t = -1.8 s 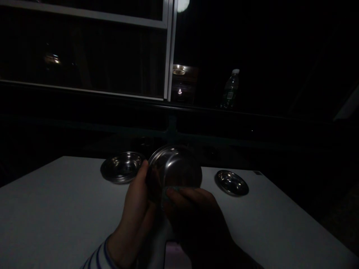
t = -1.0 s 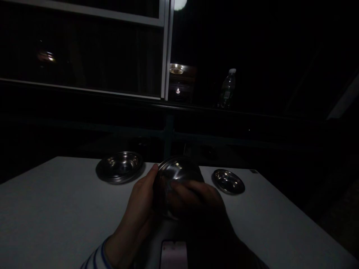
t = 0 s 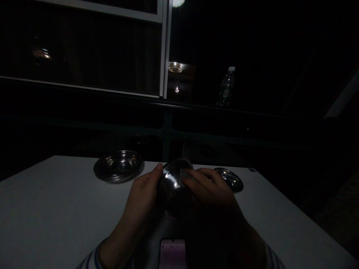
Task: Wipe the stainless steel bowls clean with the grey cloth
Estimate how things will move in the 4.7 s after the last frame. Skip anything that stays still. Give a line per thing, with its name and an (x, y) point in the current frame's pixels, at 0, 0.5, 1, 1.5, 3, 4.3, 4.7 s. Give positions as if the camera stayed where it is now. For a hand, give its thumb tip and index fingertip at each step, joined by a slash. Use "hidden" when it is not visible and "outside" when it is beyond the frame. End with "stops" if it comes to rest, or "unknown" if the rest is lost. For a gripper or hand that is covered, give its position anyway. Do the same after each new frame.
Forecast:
grey cloth: (191, 177) (186, 183) (184, 186) (194, 182) (192, 184) (192, 174) (194, 172)
left hand: (165, 165)/(169, 180) (165, 165)/(169, 179) (165, 165)/(168, 182) (169, 167)/(170, 187) (162, 166)/(164, 185) (162, 165)/(166, 168) (162, 166)/(165, 169)
right hand: (182, 194)/(176, 184) (183, 195)/(176, 186) (182, 197)/(174, 188) (176, 202)/(169, 194) (164, 212)/(155, 212) (195, 187)/(183, 181) (198, 183)/(187, 176)

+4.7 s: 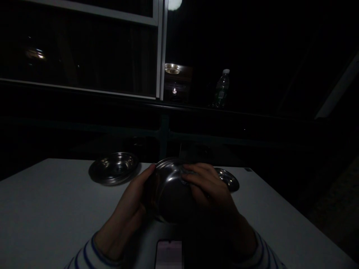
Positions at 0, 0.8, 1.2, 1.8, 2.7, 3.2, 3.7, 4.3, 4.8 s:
stainless steel bowl: (172, 190) (171, 187) (174, 190) (173, 188) (169, 183) (162, 175) (162, 175) (161, 174) (158, 173)
grey cloth: (190, 173) (192, 169) (192, 173) (193, 172) (195, 174) (187, 175) (178, 183) (185, 189) (181, 184)
left hand: (158, 167)/(162, 170) (156, 166)/(160, 169) (157, 166)/(161, 169) (156, 166)/(160, 168) (152, 167)/(155, 165) (142, 164)/(147, 160) unknown
right hand: (194, 184)/(182, 177) (195, 182)/(185, 175) (196, 183)/(185, 176) (197, 184)/(186, 176) (198, 179)/(188, 171) (188, 187)/(178, 179) (178, 198)/(169, 191) (164, 210)/(154, 202) (169, 205)/(160, 199)

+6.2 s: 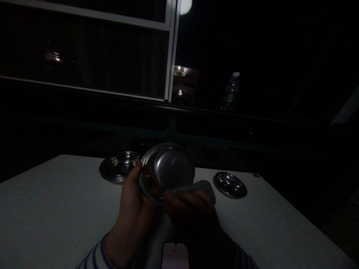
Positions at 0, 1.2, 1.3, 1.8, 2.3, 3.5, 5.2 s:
stainless steel bowl: (167, 174) (180, 186) (180, 187) (176, 183) (177, 184) (181, 185) (181, 189)
grey cloth: (194, 190) (198, 174) (196, 175) (192, 178) (192, 180) (199, 191) (198, 180)
left hand: (148, 164)/(153, 161) (165, 172)/(173, 172) (164, 172)/(173, 172) (160, 169)/(165, 170) (160, 170)/(167, 172) (164, 169)/(170, 171) (164, 172)/(171, 188)
right hand: (172, 212)/(163, 204) (199, 186)/(190, 178) (197, 189)/(189, 180) (192, 195)/(183, 187) (192, 195)/(184, 187) (174, 209)/(167, 205) (191, 192)/(184, 185)

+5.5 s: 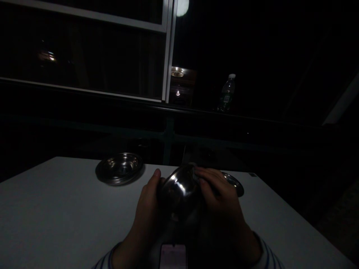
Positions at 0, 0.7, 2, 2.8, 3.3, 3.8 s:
stainless steel bowl: (181, 193) (178, 191) (177, 186) (171, 178) stops
grey cloth: (197, 172) (183, 187) (203, 172) (199, 176) (192, 181) (194, 189)
left hand: (159, 173)/(166, 185) (160, 171)/(169, 189) (157, 167)/(165, 166) (149, 165)/(156, 161) (149, 163)/(159, 156) (148, 164)/(158, 164)
right hand: (202, 180)/(194, 173) (175, 202)/(169, 195) (208, 178)/(200, 169) (202, 185)/(196, 175) (192, 195)/(184, 189) (178, 208)/(170, 203)

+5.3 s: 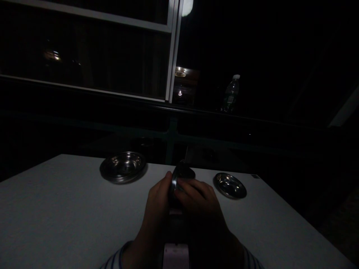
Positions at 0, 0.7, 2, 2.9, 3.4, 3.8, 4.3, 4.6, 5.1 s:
stainless steel bowl: (182, 187) hidden (177, 180) (180, 181) (181, 186) (181, 188) (186, 192) (182, 193) (183, 187)
grey cloth: (185, 185) (193, 189) (194, 193) (187, 192) (186, 185) (186, 186) (200, 174) (189, 183) (185, 189)
right hand: (181, 201)/(174, 192) (168, 215)/(161, 205) (173, 214)/(166, 204) (177, 211)/(170, 201) (186, 201)/(180, 190) (181, 203)/(176, 193) (205, 181)/(198, 173) (183, 199)/(177, 189) (174, 205)/(167, 201)

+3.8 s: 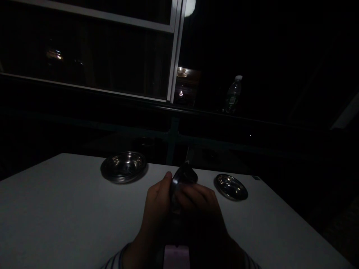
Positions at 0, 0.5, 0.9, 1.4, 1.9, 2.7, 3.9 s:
stainless steel bowl: (183, 189) (188, 194) (184, 194) (185, 189) (187, 192) (190, 197) (182, 180)
grey cloth: (188, 188) (203, 175) (191, 184) (188, 191) (195, 179) (206, 178) (213, 176)
left hand: (172, 173)/(173, 193) (174, 174)/(175, 193) (174, 175)/(178, 184) (172, 170)/(177, 186) unknown
right hand: (183, 204)/(178, 195) (207, 182)/(200, 174) (185, 201)/(179, 190) (176, 206)/(169, 203) (195, 194)/(187, 185) (210, 183)/(202, 174) (217, 181)/(210, 171)

